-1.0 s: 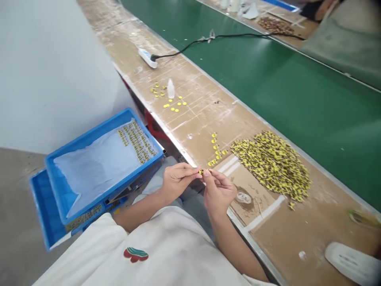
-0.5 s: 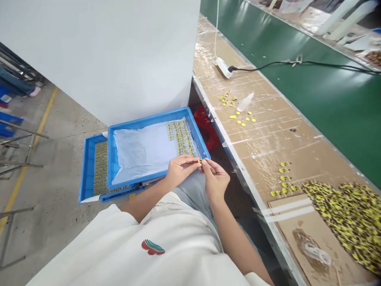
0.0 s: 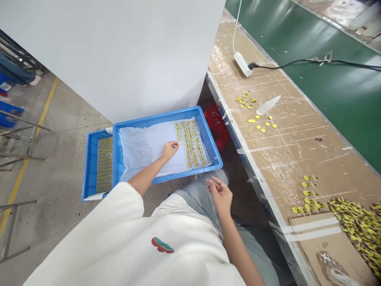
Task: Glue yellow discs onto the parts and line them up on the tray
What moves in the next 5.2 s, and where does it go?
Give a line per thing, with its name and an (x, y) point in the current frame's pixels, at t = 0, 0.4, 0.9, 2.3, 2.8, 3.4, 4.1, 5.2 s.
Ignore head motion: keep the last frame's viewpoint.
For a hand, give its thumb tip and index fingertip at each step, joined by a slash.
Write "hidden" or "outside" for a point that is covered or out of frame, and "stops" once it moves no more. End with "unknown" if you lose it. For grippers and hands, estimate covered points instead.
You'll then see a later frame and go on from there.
bunch of yellow disc-topped clips: (308, 206) (308, 206) (308, 206) (308, 206) (308, 206) (308, 206) (319, 194) (199, 165)
left hand: (179, 145)/(178, 144) (181, 144)/(179, 142) (180, 144)/(178, 141) (181, 144)/(180, 139) (187, 148)/(188, 146) (204, 160)/(204, 156) (221, 173)/(222, 168) (199, 158)/(198, 154)
right hand: (211, 181)/(212, 178) (214, 188)/(216, 186) (213, 188)/(215, 187) (215, 190)/(215, 188) (284, 216)/(302, 217) (306, 192)/(335, 203) (317, 188)/(314, 193) (199, 154)/(200, 162)

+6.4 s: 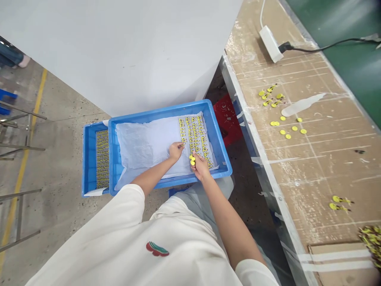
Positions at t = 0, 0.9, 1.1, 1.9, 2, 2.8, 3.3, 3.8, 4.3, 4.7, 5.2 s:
bunch of yellow disc-topped clips: (192, 160) (177, 156) (176, 157) stops
left hand: (184, 143)/(184, 143) (178, 151)/(177, 150) (178, 153)/(178, 152) (179, 153)/(177, 151) (179, 153)/(177, 151) (175, 150)/(174, 148) (176, 149)/(179, 146) (182, 145)/(183, 143) (169, 147)/(174, 143) (171, 156)/(171, 153) (176, 162)/(178, 158)
right hand: (193, 151)/(195, 158) (179, 151)/(179, 152) (179, 153)/(179, 153) (180, 155)/(182, 155) (181, 156)/(181, 156) (180, 155)/(180, 155) (185, 150)/(185, 150) (182, 153)/(185, 152) (183, 150)/(184, 149) (175, 154)/(174, 153) (186, 152)/(187, 150)

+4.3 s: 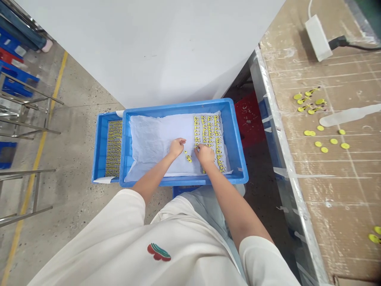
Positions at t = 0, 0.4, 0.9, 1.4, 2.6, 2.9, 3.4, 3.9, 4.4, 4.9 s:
bunch of yellow disc-topped clips: (188, 156) (188, 156) (188, 156) (188, 156) (188, 156) (188, 156) (190, 160) (193, 160) (197, 158) (197, 157)
left hand: (182, 145)/(186, 141) (183, 154)/(183, 151) (187, 160)/(189, 157) (184, 158)/(189, 156) (193, 157)/(193, 154) (186, 156)/(191, 153) (187, 158)/(190, 158) (192, 158)/(192, 154) (194, 159)/(192, 155) (194, 160)/(193, 157)
right hand: (195, 149)/(196, 148) (187, 152)/(185, 151) (198, 152)/(200, 150) (195, 152)/(198, 152) (195, 157)/(196, 154) (198, 156)/(198, 156) (191, 162)/(190, 159) (194, 159)/(196, 158) (199, 162)/(201, 159) (200, 155)/(199, 154)

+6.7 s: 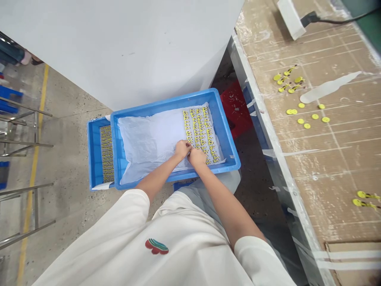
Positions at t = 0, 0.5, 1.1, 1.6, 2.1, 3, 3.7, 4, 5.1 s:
pair of yellow disc-topped clips: (361, 199) (361, 199) (361, 199) (361, 199) (361, 199) (361, 199) (361, 199) outside (191, 153)
left hand: (191, 147)/(192, 146) (191, 146)/(191, 146) (190, 148)/(188, 147) (192, 149)/(189, 147) (192, 154)/(190, 150) (190, 155)/(189, 150) (196, 156)/(196, 152) (215, 154)/(215, 150) (191, 154)/(190, 151)
right hand: (192, 155)/(192, 154) (190, 156)/(192, 154) (207, 161)/(207, 160) (206, 161)/(205, 161) (206, 161)/(205, 161) (206, 162)/(205, 161) (379, 214)/outside outside (192, 154)/(192, 153)

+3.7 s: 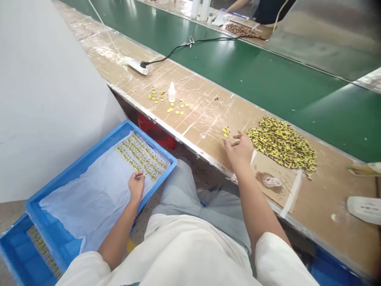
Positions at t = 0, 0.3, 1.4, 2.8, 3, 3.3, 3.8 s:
pair of yellow disc-topped clips: (226, 132) (229, 129) (138, 179) (145, 181) stops
left hand: (143, 178)/(142, 175) (150, 167)/(149, 164) (136, 180)/(136, 178) unknown
right hand: (225, 140)/(237, 132) (225, 130)/(230, 126) (136, 180)/(137, 179) (149, 179)/(147, 176) (149, 178)/(146, 176) (148, 180)/(143, 178) (149, 174)/(145, 172)

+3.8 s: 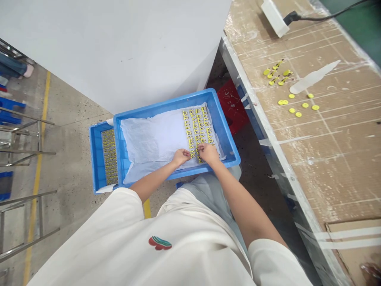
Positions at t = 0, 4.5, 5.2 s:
left hand: (192, 154)/(190, 153) outside unknown

